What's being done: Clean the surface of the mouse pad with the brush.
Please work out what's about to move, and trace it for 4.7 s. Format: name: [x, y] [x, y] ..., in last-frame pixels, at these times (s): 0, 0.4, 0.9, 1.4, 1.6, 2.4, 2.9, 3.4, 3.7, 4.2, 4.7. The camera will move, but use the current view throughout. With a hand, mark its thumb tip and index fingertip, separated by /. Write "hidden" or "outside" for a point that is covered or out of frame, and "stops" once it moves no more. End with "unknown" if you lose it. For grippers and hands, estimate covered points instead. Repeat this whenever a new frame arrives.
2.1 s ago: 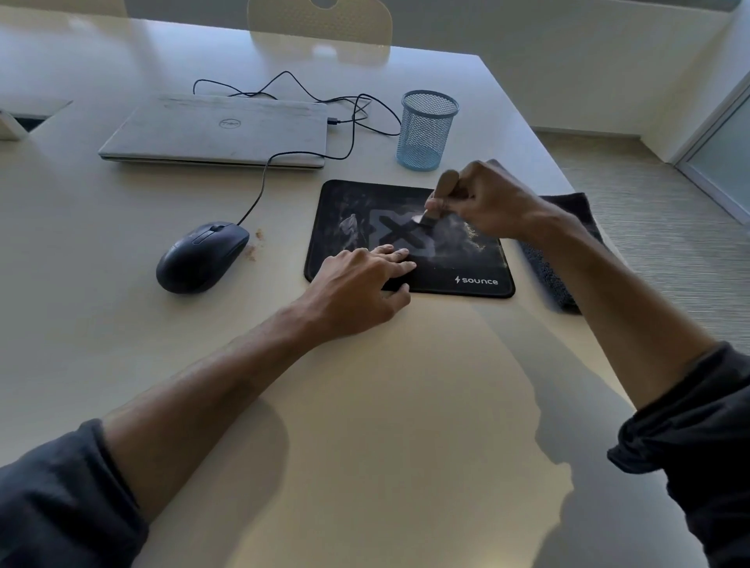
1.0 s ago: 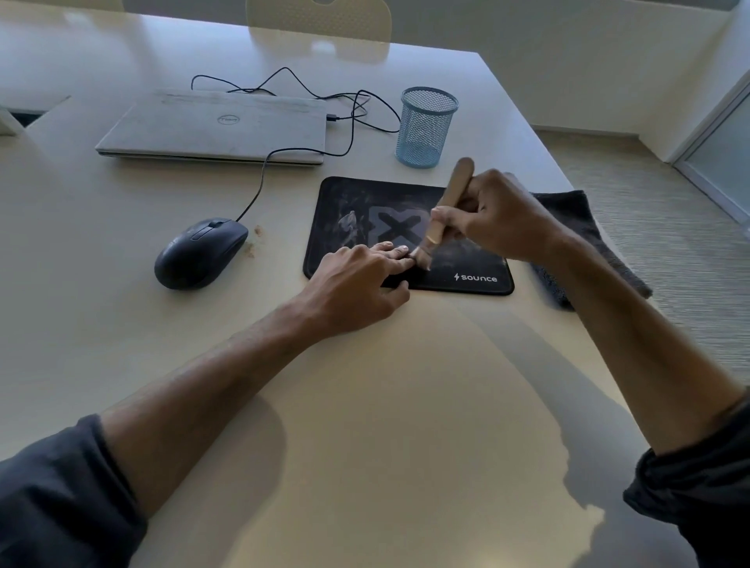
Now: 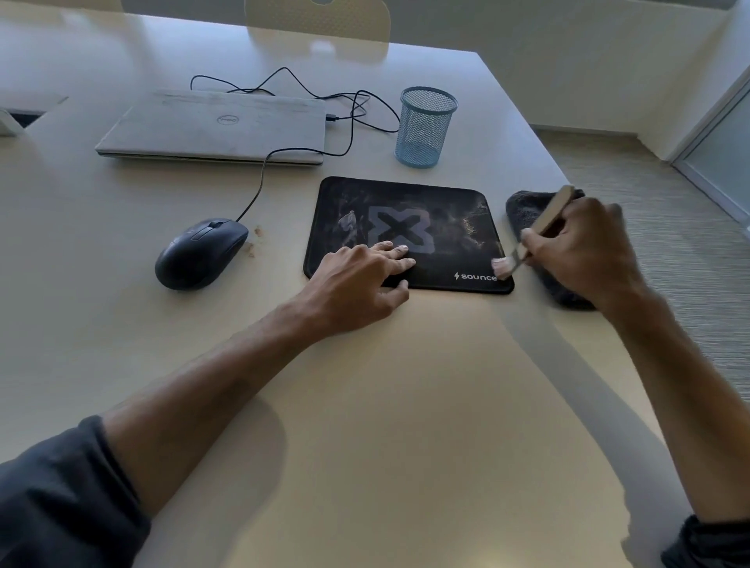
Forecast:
wooden-handled paintbrush: [534, 231] [541, 233] [479, 194] [485, 199] [517, 176] [495, 176] [468, 171] [453, 162] [419, 157] [463, 160] [489, 162]
left hand: [405, 277]/[415, 252] [406, 277]/[413, 255] [448, 274]/[432, 230] [447, 286]/[428, 231] stops
right hand: [522, 228]/[540, 246] [528, 228]/[541, 242] [475, 194]/[488, 211] [475, 200]/[482, 212] [503, 177]/[508, 188] [488, 181]/[493, 190] [462, 171]/[469, 177] [458, 166]/[463, 170] [417, 162]/[428, 168] [460, 168]/[469, 169] [478, 162]/[490, 165]

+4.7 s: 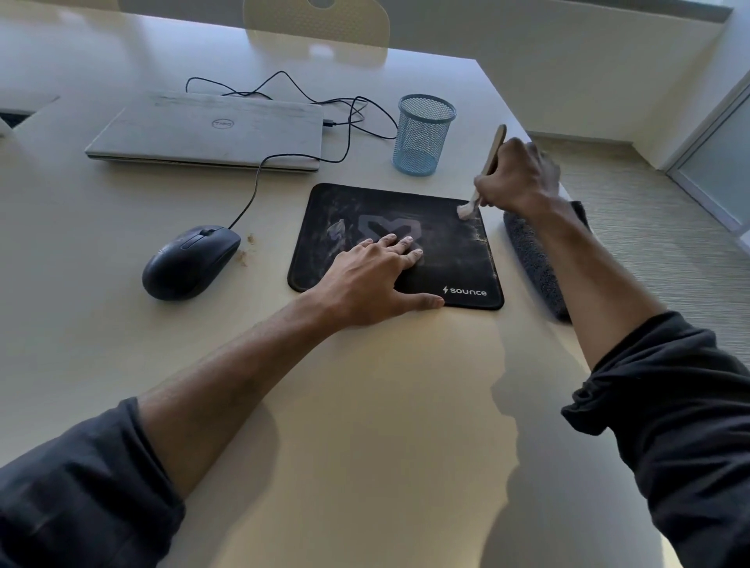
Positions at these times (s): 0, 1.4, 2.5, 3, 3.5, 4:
wooden-handled paintbrush: [487, 172] [508, 180] [504, 187] [499, 198] [531, 211] [515, 181]
right hand: [476, 172]/[489, 175] [500, 184]/[504, 191] [496, 193]/[509, 208] [492, 203]/[506, 222] [519, 211]/[529, 228] [498, 181]/[504, 185]

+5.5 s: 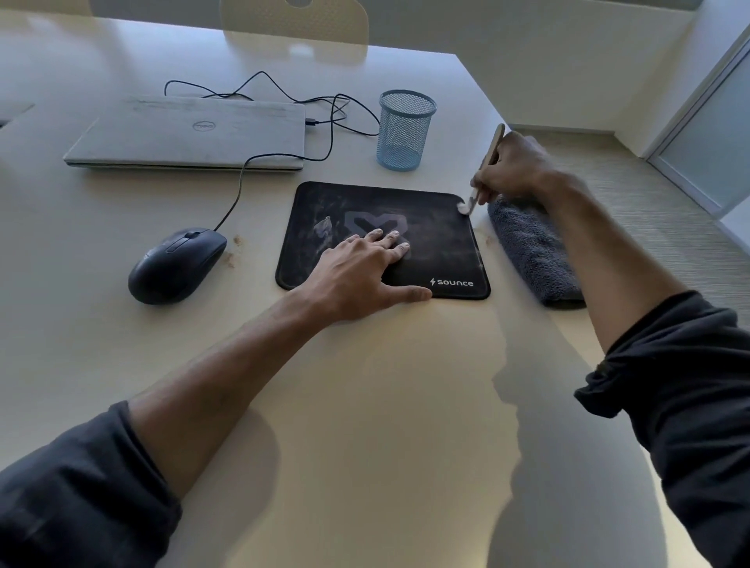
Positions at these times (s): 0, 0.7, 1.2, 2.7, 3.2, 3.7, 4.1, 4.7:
wooden-handled paintbrush: [484, 169] [484, 167] [497, 184] [498, 206] [499, 194] [502, 219] [513, 230] [511, 236]
right hand: [476, 179]/[480, 191] [471, 177]/[478, 186] [485, 196]/[492, 210] [485, 210]/[491, 225] [481, 204]/[492, 221] [485, 231]/[495, 248] [493, 236]/[504, 252] [492, 243]/[503, 262]

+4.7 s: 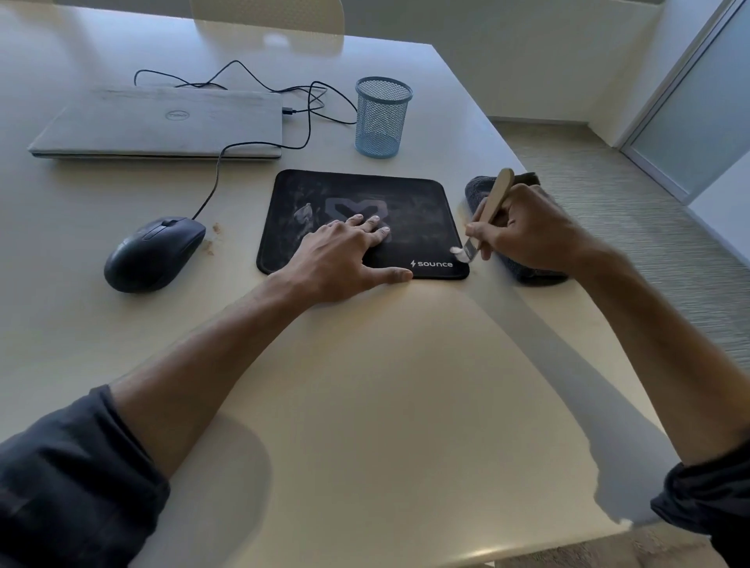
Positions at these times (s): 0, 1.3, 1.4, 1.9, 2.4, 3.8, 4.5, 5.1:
wooden-handled paintbrush: [486, 215] [456, 206] [442, 214] [466, 221] [445, 220] [409, 157] [402, 149] [402, 168]
left hand: [411, 272]/[388, 221] [411, 271]/[389, 220] [410, 272]/[388, 220] [410, 273]/[389, 221] [410, 278]/[380, 219] [409, 275]/[368, 214] stops
right hand: [468, 223]/[479, 241] [434, 215]/[437, 226] [424, 225]/[426, 236] [449, 230]/[449, 240] [438, 226]/[435, 232] [406, 164]/[414, 162] [390, 155]/[396, 158] [390, 179]/[395, 183]

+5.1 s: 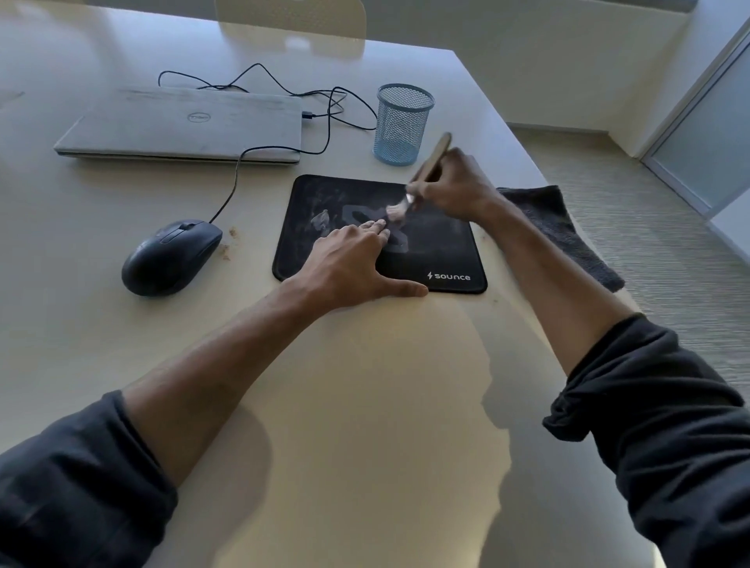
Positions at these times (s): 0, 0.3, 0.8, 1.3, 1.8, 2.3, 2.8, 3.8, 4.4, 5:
wooden-handled paintbrush: [422, 177] [471, 165] [463, 165] [472, 179] [479, 165] [432, 178] [425, 175] [424, 163] [428, 174] [423, 216]
right hand: [409, 188]/[414, 192] [451, 174]/[456, 177] [456, 180]/[458, 183] [457, 191]/[462, 195] [462, 174]/[462, 177] [416, 188]/[412, 184] [410, 188]/[410, 186] [409, 181]/[408, 179] [413, 189]/[410, 186] [408, 235]/[406, 236]

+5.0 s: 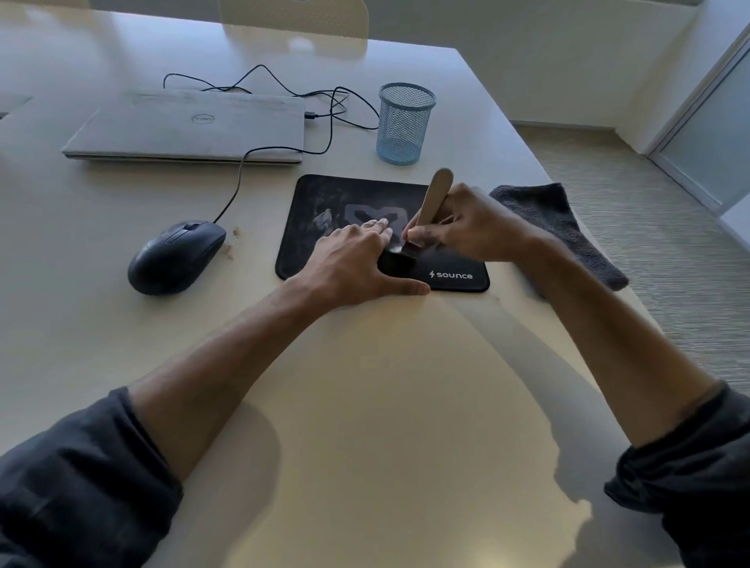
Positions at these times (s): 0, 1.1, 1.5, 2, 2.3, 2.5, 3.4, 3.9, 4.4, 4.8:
wooden-handled paintbrush: [424, 214] [455, 218] [431, 221] [445, 230] [494, 222] [448, 226] [413, 167] [425, 164] [470, 173] [489, 170]
right hand: [410, 234]/[408, 235] [444, 230]/[446, 233] [420, 237]/[421, 241] [422, 246]/[424, 249] [463, 241]/[464, 245] [436, 245]/[438, 247] [399, 187]/[403, 193] [417, 180]/[426, 180] [453, 195]/[463, 195] [476, 194]/[480, 199]

